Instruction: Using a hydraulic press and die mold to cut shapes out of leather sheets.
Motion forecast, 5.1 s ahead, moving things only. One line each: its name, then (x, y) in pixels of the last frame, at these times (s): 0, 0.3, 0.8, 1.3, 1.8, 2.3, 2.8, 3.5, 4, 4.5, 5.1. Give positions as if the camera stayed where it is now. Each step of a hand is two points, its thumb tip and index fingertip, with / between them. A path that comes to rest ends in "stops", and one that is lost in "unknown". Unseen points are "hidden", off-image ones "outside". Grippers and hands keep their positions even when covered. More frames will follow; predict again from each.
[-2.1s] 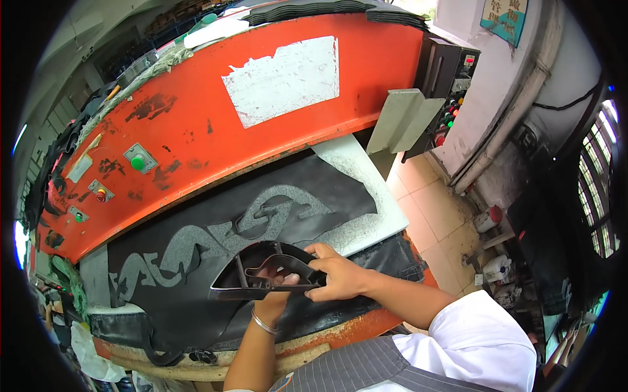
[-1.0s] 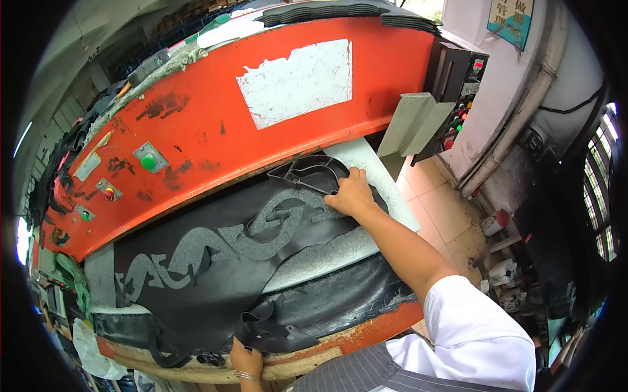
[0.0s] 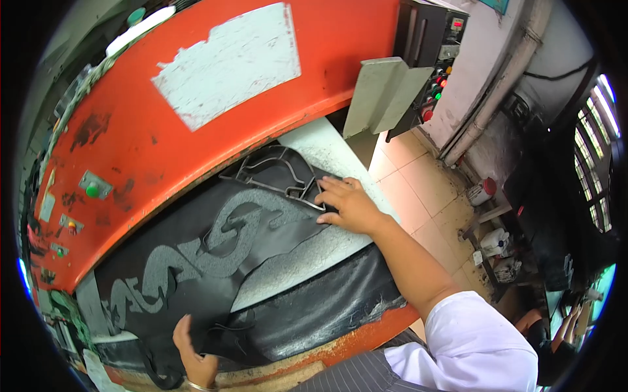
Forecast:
large curved steel cutting die: (278, 176) (298, 157) (273, 159) (286, 165) (281, 174) (274, 188) (247, 190) stops
curved black leather cutout: (231, 343) (231, 343) (231, 343) (231, 343) (231, 343) (231, 343) (231, 343) (231, 343) (215, 286) (218, 284) (210, 297)
sliding press table with white cutting board: (240, 260) (240, 260) (240, 260) (240, 260) (240, 260) (242, 261) (181, 297) (181, 297) (181, 297) (180, 288) (176, 276)
left hand: (213, 347)/(185, 319) (218, 280)/(203, 239) (187, 191)/(180, 173) (203, 195)/(196, 178) (220, 195)/(211, 177) (236, 205)/(222, 188) (150, 284)/(140, 275) (80, 279)/(72, 277) (228, 338)/(231, 331) (242, 335)/(242, 334) (242, 342)/(242, 339)
right hand: (320, 221)/(318, 202) (305, 219)/(303, 202) (293, 212)/(289, 200) (307, 218)/(305, 205) (321, 222)/(322, 208) (327, 229)/(326, 212) (324, 220)/(328, 187) (112, 224)/(112, 206) (233, 293)/(237, 281) (273, 292)/(280, 282) (238, 275)/(244, 267)

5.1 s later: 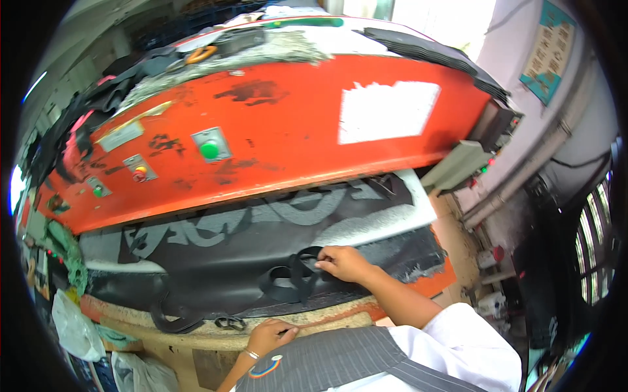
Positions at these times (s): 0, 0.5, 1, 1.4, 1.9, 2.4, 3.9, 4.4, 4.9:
large curved steel cutting die: (383, 183) (383, 183) (383, 183) (383, 183) (383, 183) (377, 197) (413, 330) (405, 361) outside
curved black leather cutout: (294, 276) (309, 269) (309, 269) (309, 269) (309, 269) (353, 320) (376, 335) (357, 368) (297, 389)
sliding press table with white cutting board: (250, 250) (252, 257) (252, 257) (260, 254) (269, 257) (241, 268) stops
left hand: (295, 329)/(292, 326) (139, 207)/(127, 204) (170, 248)/(171, 243) (299, 323)/(295, 319) (303, 329)/(294, 319) (327, 326)/(310, 312) (389, 321)/(379, 308) (380, 343)/(365, 324) (333, 372)/(326, 354)
right hand: (317, 265)/(322, 260) (238, 199)/(249, 178) (253, 250)/(264, 240) (320, 335)/(321, 319) (348, 303)/(348, 282) (380, 217)/(385, 209) (407, 339)/(401, 317) (402, 364)/(384, 344) outside/(337, 375)

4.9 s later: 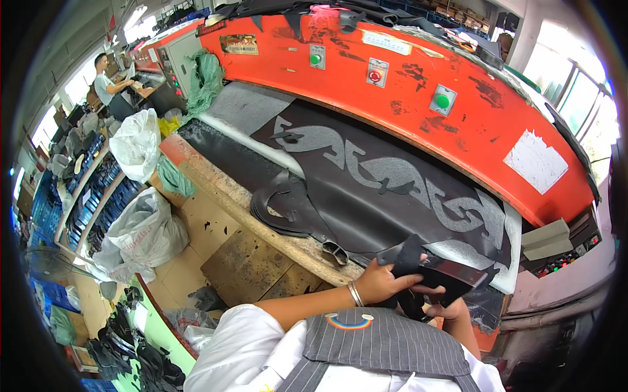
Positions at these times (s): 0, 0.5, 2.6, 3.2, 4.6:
large curved steel cutting die: (446, 279) (365, 250) hidden (419, 273) (419, 273)
black leather sheet: (378, 186) (378, 186) (361, 175) (382, 167) (400, 155)
curved black leather cutout: (404, 255) (327, 226) hidden hidden hidden
black leather scrap strip: hidden hidden hidden (388, 202) (404, 243)
left hand: (415, 274)/(418, 257) (337, 250)/(348, 241) (155, 226)/(148, 219) (297, 129)/(295, 117) (379, 143)/(380, 134)
right hand: (425, 313)/(413, 282) (360, 276)/(364, 258) (332, 199)/(343, 169) (320, 204)/(324, 184) (421, 207)/(428, 198)

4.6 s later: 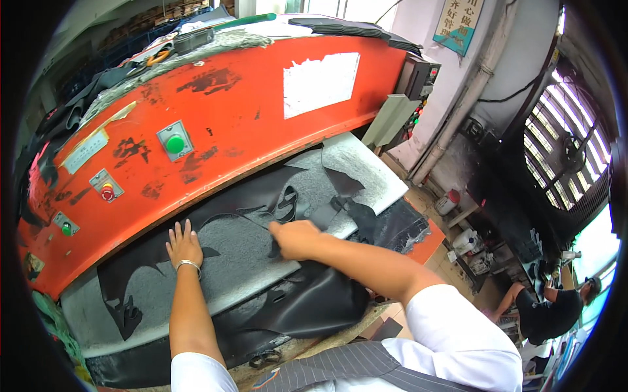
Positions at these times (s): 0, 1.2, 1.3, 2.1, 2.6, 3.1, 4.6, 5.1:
small steel cutting die: (265, 360) (265, 360) (265, 360) (265, 360) (265, 360) (265, 360) (133, 326) (120, 316)
black leather sheet: (221, 206) (193, 220) (194, 221) (188, 249) stops
black leather scrap strip: (314, 289) (402, 254) (420, 256) outside (54, 166) hidden hidden hidden
left hand: (195, 233)/(187, 221) (252, 200)/(244, 186) (251, 199)/(243, 185) (264, 298)/(258, 280) (134, 341)/(133, 337) (164, 319)/(165, 310) (146, 335)/(126, 318) (111, 309)/(107, 299)
right hand: (288, 248)/(283, 232) (413, 215)/(415, 207) (429, 217)/(432, 209) outside (72, 178)/(50, 157) (291, 265)/(287, 235) (153, 335)/(136, 311) (159, 231)/(173, 205)

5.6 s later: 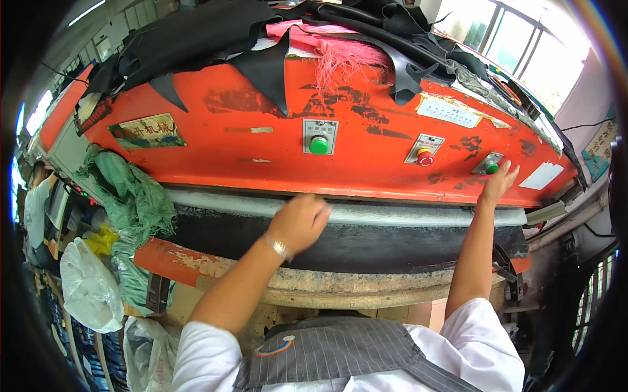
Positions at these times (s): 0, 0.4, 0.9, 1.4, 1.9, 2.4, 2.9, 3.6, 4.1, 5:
large curved steel cutting die: (502, 261) (502, 261) (502, 261) (502, 261) (502, 261) (502, 261) (502, 261) (485, 286) (477, 286) (272, 217)
small steel cutting die: (297, 212) (299, 208) (301, 203) (293, 274) (293, 290) stops
black leather sheet: (378, 193) (378, 193) (378, 193) (378, 193) (382, 184) (380, 183) (393, 195) (381, 211) stops
left hand: (327, 212)/(320, 215) (303, 289)/(297, 291) (302, 309)/(294, 310) (263, 211)/(266, 215) (260, 178)/(253, 178) (266, 181)/(258, 184) (250, 211)/(240, 217) (306, 224)/(293, 207) (331, 297)/(333, 277) (291, 237)/(286, 215)
right hand: (509, 161)/(516, 164) (347, 189)/(347, 184) (294, 207)/(307, 198) (290, 286)/(294, 272) (453, 198)/(460, 206) (457, 202)/(463, 205) (459, 227)/(462, 229) (481, 279)/(490, 280) (479, 266)/(487, 274) (353, 262)/(357, 251)

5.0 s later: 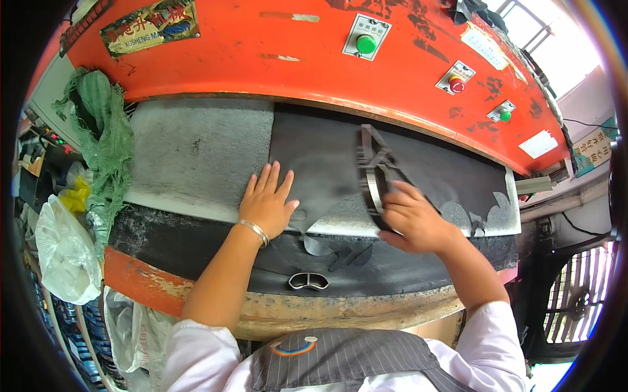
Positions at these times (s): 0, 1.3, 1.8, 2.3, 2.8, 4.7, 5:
large curved steel cutting die: (378, 181) (334, 161) (336, 163) (380, 173) hidden (370, 174) (364, 171)
sliding press table with white cutting board: (324, 211) (324, 211) (334, 220) (400, 230) stops
left hand: (294, 202)/(287, 171) (267, 155)/(260, 126) (262, 149)/(258, 123) (374, 129)/(372, 120) (373, 255)/(356, 261) (299, 202)/(294, 185) (296, 187)/(291, 177)
right hand: (384, 237)/(391, 224) (351, 193)/(363, 176) (346, 196)/(360, 181) (545, 163)/(546, 160) (473, 196)/(485, 181) (400, 172)/(404, 170) (391, 166)/(393, 164)

